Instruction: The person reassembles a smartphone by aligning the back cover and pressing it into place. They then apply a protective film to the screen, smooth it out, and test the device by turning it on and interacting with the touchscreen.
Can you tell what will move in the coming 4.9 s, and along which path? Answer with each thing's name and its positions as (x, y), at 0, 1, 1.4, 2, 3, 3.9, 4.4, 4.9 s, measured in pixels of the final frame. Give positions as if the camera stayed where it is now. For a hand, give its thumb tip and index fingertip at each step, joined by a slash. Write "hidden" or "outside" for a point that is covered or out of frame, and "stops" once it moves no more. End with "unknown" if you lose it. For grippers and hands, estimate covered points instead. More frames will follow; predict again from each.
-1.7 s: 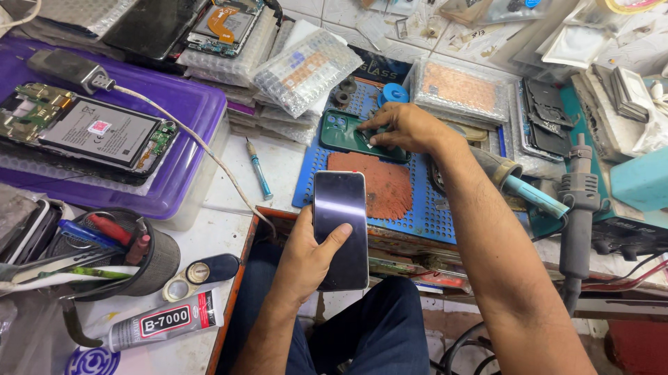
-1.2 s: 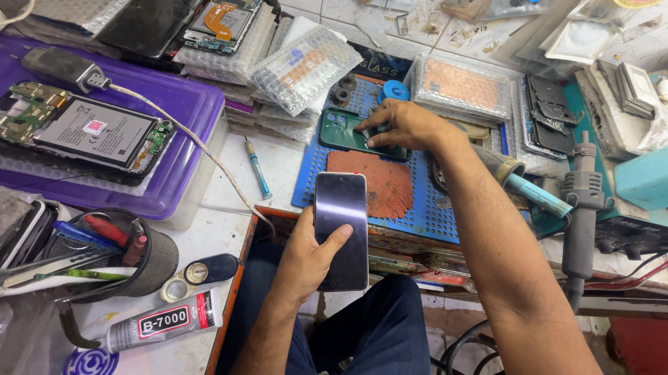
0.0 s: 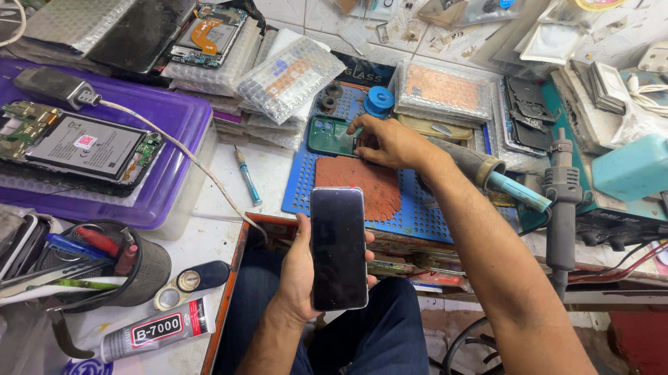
black smartphone: (339, 248) (337, 247) (333, 243) (342, 244) (338, 245) (339, 245) (375, 278) (373, 299)
small SIM card tray: hidden (359, 226) (356, 227) (365, 230) (372, 235) (374, 232) (391, 225) (381, 264)
left hand: (296, 215)/(356, 219) (358, 241)/(350, 234) (351, 239)/(346, 235) (359, 244)/(355, 242) (359, 249)/(356, 245) (361, 246)/(357, 238) (371, 296)/(365, 265) (364, 309)/(362, 280)
right hand: (361, 153)/(354, 133) (361, 234)/(364, 213) (366, 228)/(364, 214) (369, 235)/(369, 221) (371, 246)/(373, 222) (373, 244)/(382, 221) (397, 237)/(404, 207) (391, 269)/(388, 252)

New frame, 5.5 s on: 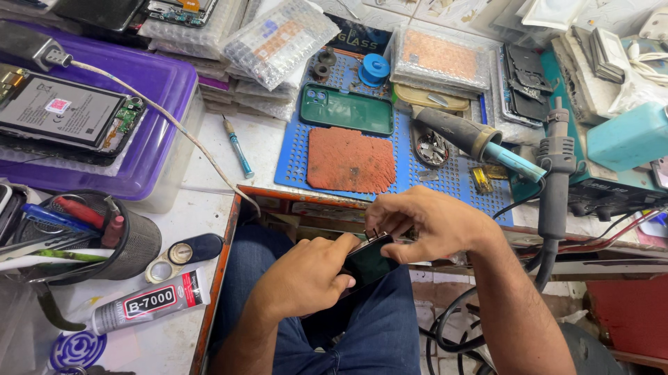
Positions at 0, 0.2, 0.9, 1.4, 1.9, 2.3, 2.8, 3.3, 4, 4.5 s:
black smartphone: (362, 268) (360, 266) (349, 225) (355, 226) (367, 242) (374, 272) (372, 303) (373, 305) (367, 307) (371, 300)
left hand: (353, 282)/(352, 253) (351, 281)/(356, 249) (350, 219)/(338, 182) (358, 222)/(346, 182) (375, 240)/(361, 197) (383, 273)/(366, 225) (379, 309)/(361, 256) (381, 311)/(363, 261) (377, 317)/(357, 261) (331, 312)/(371, 254)
right hand: (386, 253)/(375, 229) (381, 265)/(372, 235) (366, 243)/(381, 214) (372, 240)/(382, 219) (383, 256)/(393, 235) (390, 283)/(401, 260) (387, 310)/(399, 287) (388, 312)/(399, 288) (386, 313)/(397, 289) (389, 299)/(406, 272)

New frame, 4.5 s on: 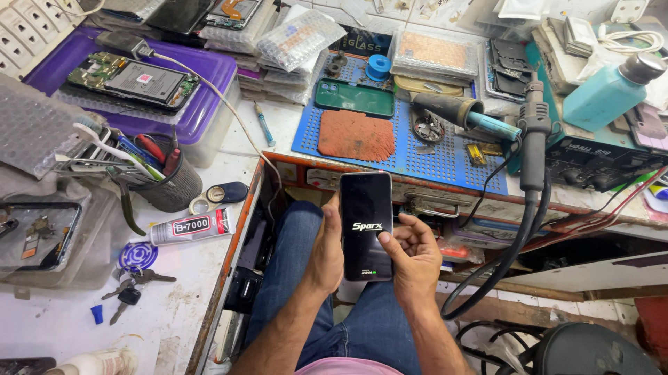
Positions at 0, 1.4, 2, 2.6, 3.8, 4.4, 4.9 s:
black smartphone: (366, 226) (353, 114) (340, 111) (344, 96) (330, 149) (353, 147) (350, 149)
black tape dispenser with tape roll: hidden hidden hidden hidden (362, 93) (378, 86) (378, 86)
left hand: (325, 206)/(364, 183) (359, 115)/(356, 109) (341, 108)/(345, 102) (337, 80)/(350, 85) (328, 135)/(339, 126) (345, 137)/(358, 122) (345, 139)/(354, 128)
right hand: (386, 236)/(402, 216) (349, 291)/(351, 281) (243, 296)/(246, 263) (281, 295)/(293, 272) (361, 134)/(386, 110) (383, 92)/(398, 79) (384, 122)/(407, 113)

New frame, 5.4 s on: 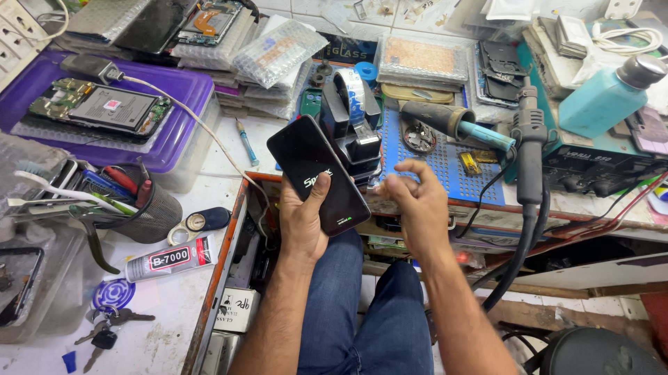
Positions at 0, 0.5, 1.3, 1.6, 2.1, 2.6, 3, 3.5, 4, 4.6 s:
black smartphone: (318, 175) (317, 183) (327, 186) (335, 190) (346, 175) (344, 173) (339, 174) (333, 174) (329, 177) (336, 183)
strip of clear tape: (377, 185) (372, 203) (370, 210) hidden hidden hidden hidden hidden hidden hidden
strip of clear tape: hidden hidden hidden hidden hidden hidden (372, 136) (354, 174) (362, 173) hidden
left hand: (324, 176)/(315, 154) (328, 184)/(303, 161) (339, 190)/(314, 165) (345, 195)/(328, 167) (341, 161)/(345, 146) (339, 158)/(341, 141) (335, 163)/(335, 147) (336, 168)/(324, 148) (350, 175)/(326, 152) (349, 182)/(331, 160)
right hand: (389, 179)/(397, 168) (375, 212)/(412, 196) (385, 196)/(373, 206) (374, 224)/(342, 211) (378, 119)/(387, 120) (372, 139)/(392, 125) (371, 147)/(398, 137) (401, 178)/(393, 156) (367, 202)/(403, 167) (371, 172)/(367, 185)

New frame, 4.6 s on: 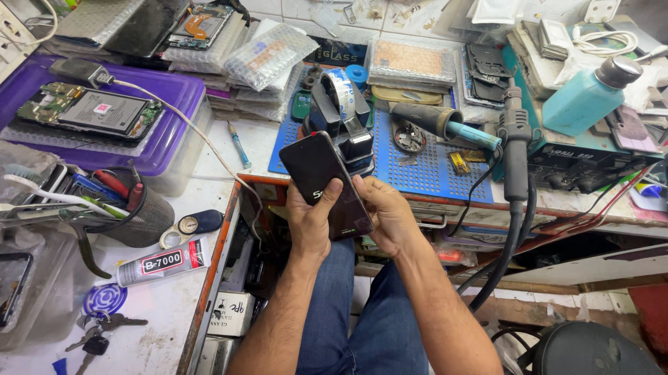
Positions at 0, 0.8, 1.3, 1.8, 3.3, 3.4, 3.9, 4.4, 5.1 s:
black smartphone: (326, 185) (328, 184) (345, 184) (342, 186) (336, 209) (337, 210) (344, 217) (353, 220) (350, 187)
strip of clear tape: hidden hidden hidden (361, 139) (350, 169) (353, 169) (355, 172) hidden hidden
left hand: (337, 184)/(320, 162) (321, 173)/(323, 159) (331, 157)/(336, 143) (331, 159)/(324, 135) (336, 169)/(335, 165) (337, 171)/(336, 167) (344, 176)/(344, 173) (351, 182)/(359, 174) (339, 159)/(349, 148)
right hand: (360, 174)/(356, 187) (350, 199)/(366, 178) (352, 115)/(373, 104) (365, 144)/(388, 135) (364, 198)/(403, 148) (383, 173)/(391, 144) (365, 164)/(361, 177) (377, 166)/(361, 171) (368, 113)/(394, 106)

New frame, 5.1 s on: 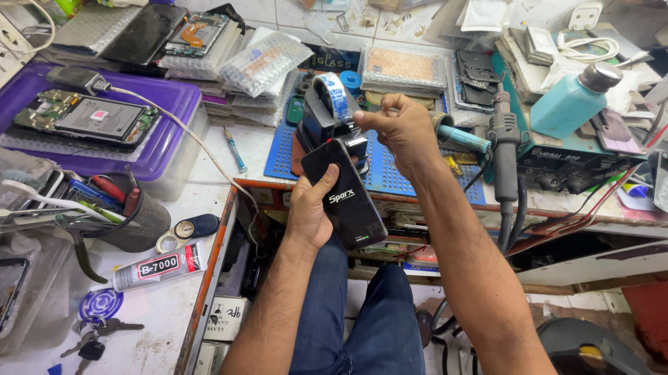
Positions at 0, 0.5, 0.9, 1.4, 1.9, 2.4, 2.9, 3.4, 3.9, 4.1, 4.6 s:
black smartphone: (343, 194) (340, 208) (343, 224) (337, 228) (337, 225) (342, 229) (341, 233) (344, 236) (355, 230) (361, 241) (343, 213)
strip of clear tape: hidden (358, 142) (357, 147) (358, 145) (360, 184) (348, 187) (351, 184) (348, 192) hidden hidden hidden
left hand: (332, 166)/(341, 155) (347, 183)/(341, 168) (361, 209)/(347, 196) (358, 213)/(345, 200) (357, 210)/(342, 197) (363, 213)/(347, 202) (361, 220)/(348, 205) (365, 228)/(352, 207) (368, 239)/(352, 221) (373, 251)/(355, 232) (338, 184)/(341, 170)
right hand: (360, 121)/(386, 114) (360, 148)/(383, 145) (357, 154)/(377, 133) (361, 154)/(378, 139) (388, 172)/(395, 156) (351, 195)/(381, 165) (354, 204)/(379, 153) (361, 193)/(357, 186) (352, 204)/(351, 198) (364, 227)/(335, 201) (354, 123)/(370, 117)

